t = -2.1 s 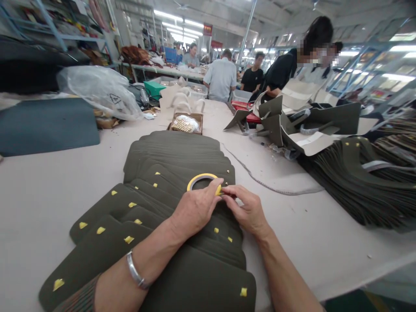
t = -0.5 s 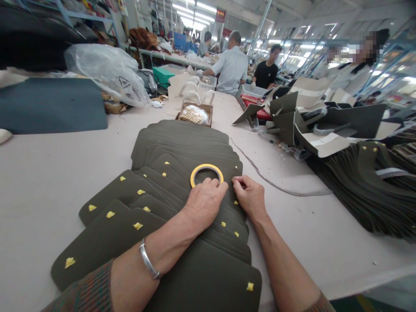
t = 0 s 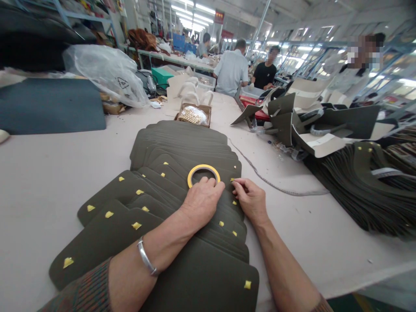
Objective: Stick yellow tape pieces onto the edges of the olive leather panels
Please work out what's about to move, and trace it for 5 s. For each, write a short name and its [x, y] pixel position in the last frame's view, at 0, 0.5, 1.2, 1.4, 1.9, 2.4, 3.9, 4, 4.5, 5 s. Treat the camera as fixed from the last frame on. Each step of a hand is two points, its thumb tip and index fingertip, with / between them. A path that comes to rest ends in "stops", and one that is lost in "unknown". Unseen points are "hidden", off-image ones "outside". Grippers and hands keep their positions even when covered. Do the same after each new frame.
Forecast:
left hand: [217, 192]/[219, 194] [220, 188]/[220, 190] [225, 192]/[230, 180] [224, 190]/[226, 189] [223, 189]/[223, 191] [219, 189]/[222, 189] unknown
right hand: [236, 182]/[233, 182] [232, 189]/[229, 193] [233, 192]/[226, 192] [234, 193]/[229, 194] [243, 181]/[242, 183] [239, 187]/[239, 190] [239, 193]/[237, 198] [239, 193]/[238, 199] [237, 198]/[235, 203] [235, 197]/[232, 201]

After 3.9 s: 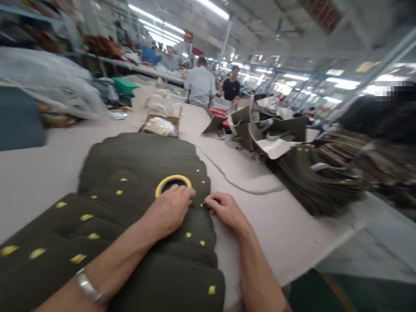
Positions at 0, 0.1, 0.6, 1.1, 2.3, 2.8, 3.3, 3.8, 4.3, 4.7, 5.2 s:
yellow tape roll: hidden [165, 187] [168, 189] [168, 190] [169, 191] [172, 190] [166, 190] [166, 187] [176, 194] [164, 188] [163, 188]
right hand: [199, 201]/[198, 206] [199, 200]/[199, 206] [197, 206]/[196, 211] [196, 205]/[194, 210] [199, 197]/[195, 194] [194, 202]/[189, 204] [189, 197]/[189, 200] [190, 196]/[189, 197] [208, 186]/[210, 189] [196, 190]/[197, 192] [195, 189]/[196, 192]

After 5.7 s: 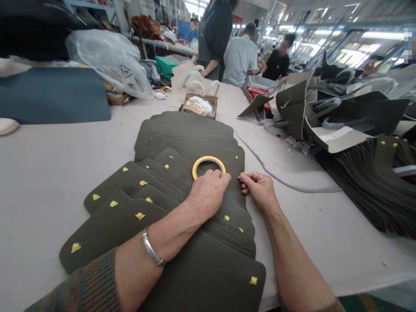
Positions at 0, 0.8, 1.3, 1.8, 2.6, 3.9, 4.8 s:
left hand: [222, 184]/[225, 185] [223, 185]/[224, 186] [229, 176]/[230, 177] [230, 179]/[234, 174] [229, 183]/[231, 181] [222, 181]/[224, 182] [228, 179]/[235, 174]
right hand: [240, 174]/[240, 178] [241, 176]/[238, 178] [246, 177]/[243, 176] [245, 180]/[241, 174] [240, 185]/[235, 186] [235, 181]/[234, 176] [236, 185]/[233, 192]

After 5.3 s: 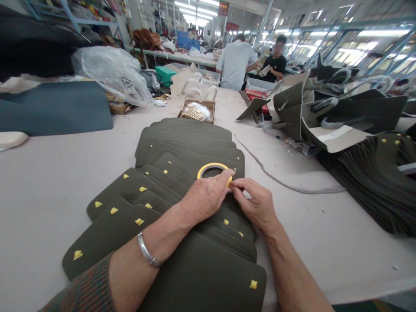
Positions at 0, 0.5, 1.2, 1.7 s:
yellow tape roll: [214, 174] [210, 173] [206, 170] [206, 170]
left hand: [227, 189]/[234, 174] [226, 183]/[226, 186] [219, 183]/[222, 185] [218, 185]/[221, 188]
right hand: [237, 189]/[230, 187] [235, 184]/[232, 186] [239, 170]/[239, 171] [233, 169]/[233, 170]

